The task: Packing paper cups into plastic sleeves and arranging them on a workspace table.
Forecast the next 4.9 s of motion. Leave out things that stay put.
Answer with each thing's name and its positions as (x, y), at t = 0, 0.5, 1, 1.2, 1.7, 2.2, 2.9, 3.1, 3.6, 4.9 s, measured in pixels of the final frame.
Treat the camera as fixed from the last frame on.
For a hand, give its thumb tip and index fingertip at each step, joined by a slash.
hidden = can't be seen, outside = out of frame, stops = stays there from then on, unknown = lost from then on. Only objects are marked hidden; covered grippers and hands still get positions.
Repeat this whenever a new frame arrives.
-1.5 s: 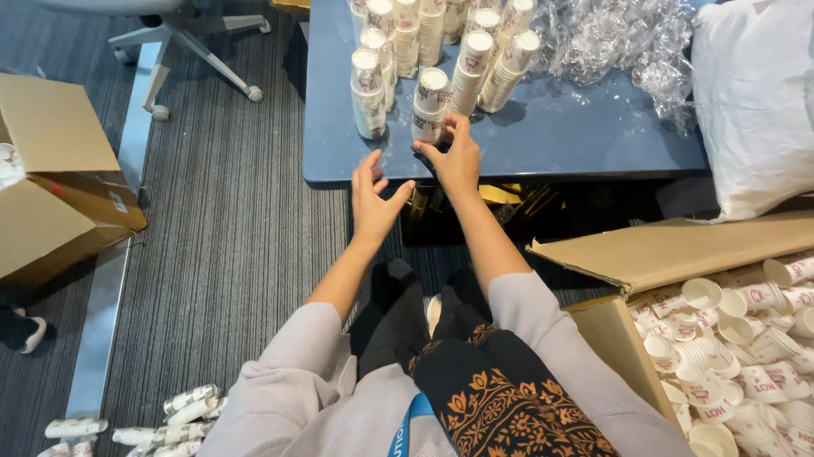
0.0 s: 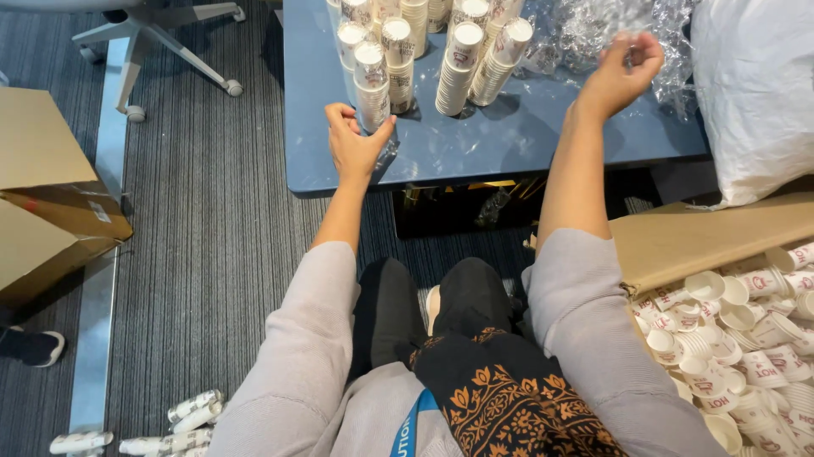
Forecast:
stack of white paper cups: (458, 69) (458, 69) (458, 69) (458, 69) (458, 69) (458, 69) (458, 69) (458, 69) (458, 69) (479, 100)
clear plastic sleeve: (626, 32) (501, 165) (399, 182) (415, 204) (440, 206) (442, 222) (452, 150) (456, 152) (506, 24) (479, 100)
left hand: (395, 121)/(351, 115) (449, 173)/(387, 126) (360, 152)/(361, 145) (388, 165)/(385, 157) (400, 174)/(395, 164) (458, 201)/(460, 204) (441, 170)/(447, 170) (457, 156)/(467, 160) (482, 17)/(482, 23) (451, 127)/(447, 116)
right hand: (619, 38)/(631, 37) (525, 206)/(536, 181) (500, 234)/(498, 222) (475, 229)/(472, 203) (502, 233)/(491, 200) (467, 209)/(460, 196) (468, 195)/(458, 177) (487, 182)/(470, 167) (510, 65)/(518, 55) (479, 134)/(489, 107)

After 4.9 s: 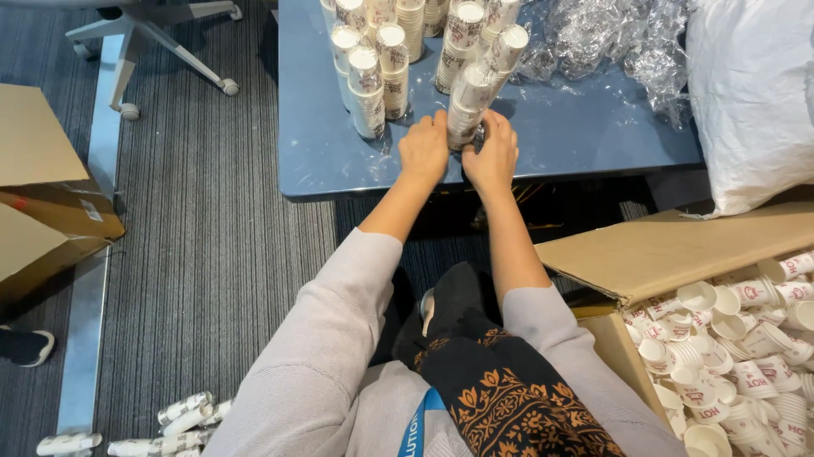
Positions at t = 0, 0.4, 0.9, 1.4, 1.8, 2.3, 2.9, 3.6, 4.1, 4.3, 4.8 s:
stack of white paper cups: (469, 105) (468, 118) (387, 200) (389, 213) (388, 224) (379, 197) (493, 209) (474, 220) (480, 213) (497, 194) (451, 122)
clear plastic sleeve: (469, 105) (468, 118) (384, 198) (386, 212) (387, 222) (378, 195) (495, 207) (477, 217) (481, 210) (500, 191) (452, 120)
left hand: (442, 132)/(438, 121) (436, 149)/(436, 119) (444, 216)/(434, 186) (444, 228)/(451, 219) (463, 246)/(464, 225) (441, 228)/(446, 219) (429, 236)/(429, 197) (445, 243)/(447, 232) (461, 246)/(459, 222) (462, 248)/(458, 204) (414, 189)/(393, 158)
right hand: (468, 140)/(478, 113) (445, 155)/(474, 137) (434, 229)/(444, 190) (443, 247)/(454, 222) (447, 239)/(455, 232) (433, 260)/(443, 248) (456, 229)/(478, 193) (477, 207)/(455, 206) (486, 196)/(461, 197) (461, 201)/(466, 193) (426, 145)/(463, 111)

